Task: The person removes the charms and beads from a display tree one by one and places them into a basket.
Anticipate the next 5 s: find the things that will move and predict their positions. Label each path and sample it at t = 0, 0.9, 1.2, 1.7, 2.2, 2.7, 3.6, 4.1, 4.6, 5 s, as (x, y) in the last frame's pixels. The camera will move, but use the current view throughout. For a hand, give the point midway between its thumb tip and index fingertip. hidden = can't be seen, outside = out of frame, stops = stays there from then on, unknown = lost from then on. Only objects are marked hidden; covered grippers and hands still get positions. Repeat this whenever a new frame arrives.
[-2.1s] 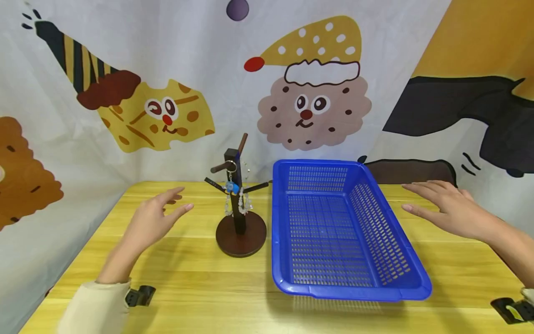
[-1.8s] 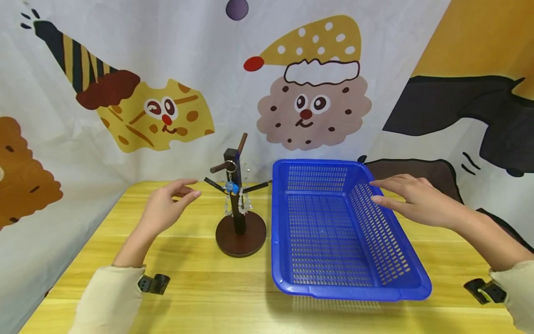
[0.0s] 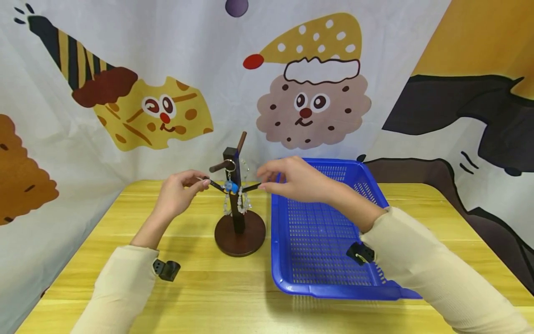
blue charm keychain: (232, 183) (232, 183) (231, 183) (231, 183) (232, 183) (229, 184) (226, 196) (260, 191) (294, 191) (302, 196)
right hand: (260, 185) (238, 176) (235, 174) (236, 171) (235, 173) (230, 176) (230, 184) (268, 180) (305, 181) (312, 187)

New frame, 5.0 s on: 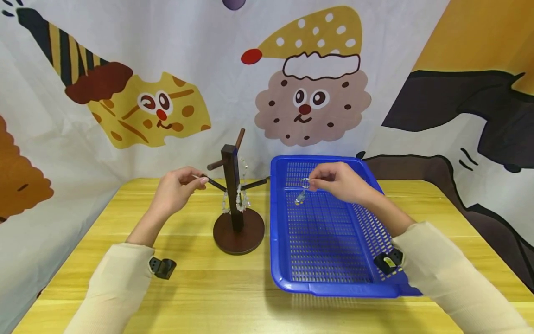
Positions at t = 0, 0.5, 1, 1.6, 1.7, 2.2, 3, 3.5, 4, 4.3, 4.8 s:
blue charm keychain: (301, 194) (302, 204) (290, 230) stops
clear bead bracelet with pink charm: (240, 199) (240, 199) (240, 199) (240, 199) (240, 199) (240, 199) (240, 199) (240, 201) (243, 203) (244, 202) (254, 200)
right hand: (312, 185) (311, 196) (310, 194) (301, 187) (300, 186) (285, 184) (244, 205) (237, 209) (241, 207) (246, 202) (253, 200)

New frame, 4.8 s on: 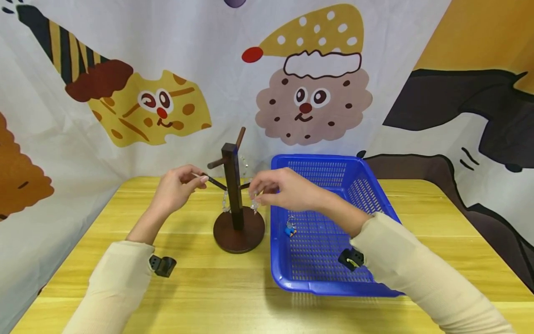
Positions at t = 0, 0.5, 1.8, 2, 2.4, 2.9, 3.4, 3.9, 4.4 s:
clear bead bracelet with pink charm: (255, 199) (268, 193) (310, 187) (310, 196) (311, 202) (308, 214) (304, 227) stops
right hand: (254, 199) (270, 190) (313, 184) (315, 188) (315, 195) (313, 202) (311, 199) (296, 190) (275, 185)

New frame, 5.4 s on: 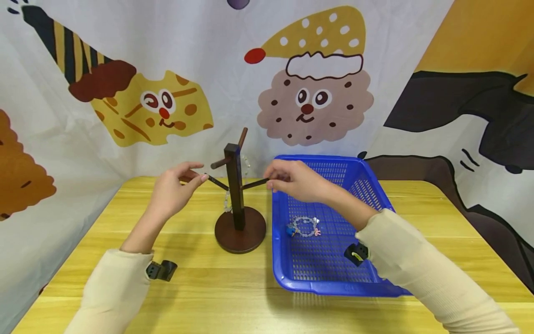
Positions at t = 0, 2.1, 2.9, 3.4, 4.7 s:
left hand: (207, 172) (201, 157) (196, 141) (194, 139) (198, 137)
right hand: (267, 185) (264, 198) (244, 207) (239, 207) (249, 190)

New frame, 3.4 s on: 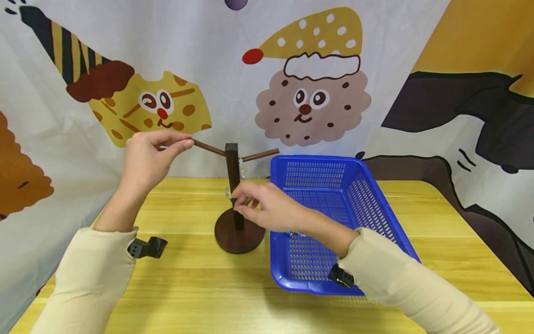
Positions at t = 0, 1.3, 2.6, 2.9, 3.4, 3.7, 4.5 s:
clear bead bracelet with silver charms: (242, 170) (242, 170) (242, 175) (243, 174) (246, 172) (255, 170) (271, 165)
right hand: (236, 207) (247, 190) (244, 184) (247, 184) (254, 181) (262, 179) (283, 171)

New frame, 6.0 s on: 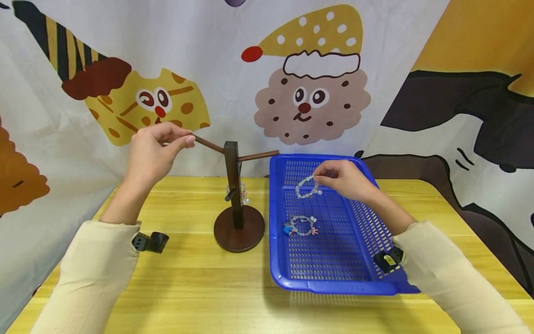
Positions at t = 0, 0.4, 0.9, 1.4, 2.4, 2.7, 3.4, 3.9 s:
clear bead bracelet with silver charms: (308, 187) (308, 198) (306, 207) (298, 230) stops
left hand: (192, 136) (193, 136) (193, 136) (192, 136) (192, 136) (192, 136) (203, 158) (227, 194)
right hand: (316, 180) (316, 191) (314, 203) (311, 192) (289, 162) (283, 158) stops

